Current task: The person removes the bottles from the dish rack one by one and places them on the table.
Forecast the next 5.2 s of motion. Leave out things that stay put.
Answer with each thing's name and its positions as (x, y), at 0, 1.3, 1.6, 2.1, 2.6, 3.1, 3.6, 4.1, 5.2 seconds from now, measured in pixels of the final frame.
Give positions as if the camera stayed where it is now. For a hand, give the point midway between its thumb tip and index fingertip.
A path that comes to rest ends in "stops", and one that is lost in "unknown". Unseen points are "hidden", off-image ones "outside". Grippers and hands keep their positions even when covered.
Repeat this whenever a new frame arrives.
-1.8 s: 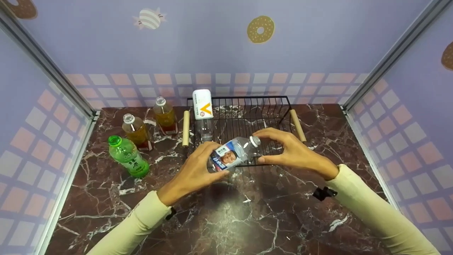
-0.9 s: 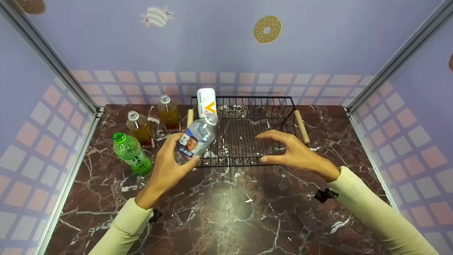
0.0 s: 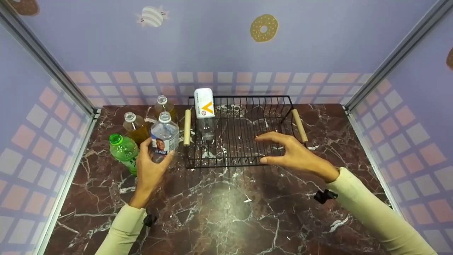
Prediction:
clear water bottle with blue portrait label: (163, 137) (160, 146) stops
left hand: (162, 143) (159, 149) (158, 149) (156, 154) (158, 163) (168, 164) (181, 158) (189, 149) (195, 145)
right hand: (256, 147) (261, 140) (261, 140) (263, 142) (263, 144) (265, 144) (267, 143) (268, 143) (265, 139)

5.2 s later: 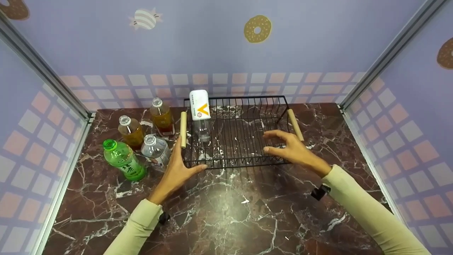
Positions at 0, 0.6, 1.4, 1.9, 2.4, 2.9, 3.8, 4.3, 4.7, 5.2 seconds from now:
clear bottle with white label and orange V: (201, 115) (201, 115) (201, 115) (201, 115) (201, 115) (201, 115) (200, 114) (205, 112) (210, 115) (223, 120)
right hand: (261, 139) (252, 132) (236, 124) (226, 121) (214, 119) (204, 119) (197, 117) (203, 115) (209, 119) (224, 125)

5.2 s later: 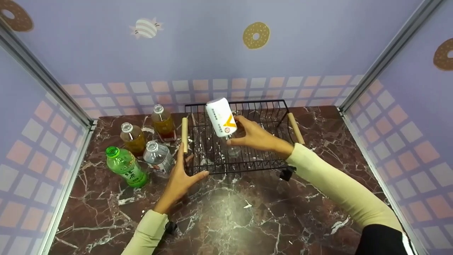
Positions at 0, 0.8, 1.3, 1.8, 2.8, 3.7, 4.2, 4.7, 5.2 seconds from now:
clear bottle with white label and orange V: (224, 125) (244, 129) (248, 130) (242, 139) (245, 145) (241, 158) (239, 165) (241, 170) (236, 176)
left hand: (192, 154) (192, 154) (192, 154) (192, 154) (195, 158) (216, 158) (226, 163) (234, 172) (231, 178)
right hand: (225, 130) (245, 134) (250, 136) (250, 137) (253, 140) (249, 153) (246, 160) (241, 166) (245, 152)

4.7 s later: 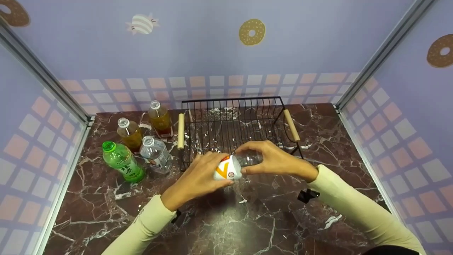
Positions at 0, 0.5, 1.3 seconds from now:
clear bottle with white label and orange V: (236, 164) (231, 170) (235, 179)
left hand: (229, 167) (226, 172) (232, 181)
right hand: (236, 160) (239, 147) (247, 139)

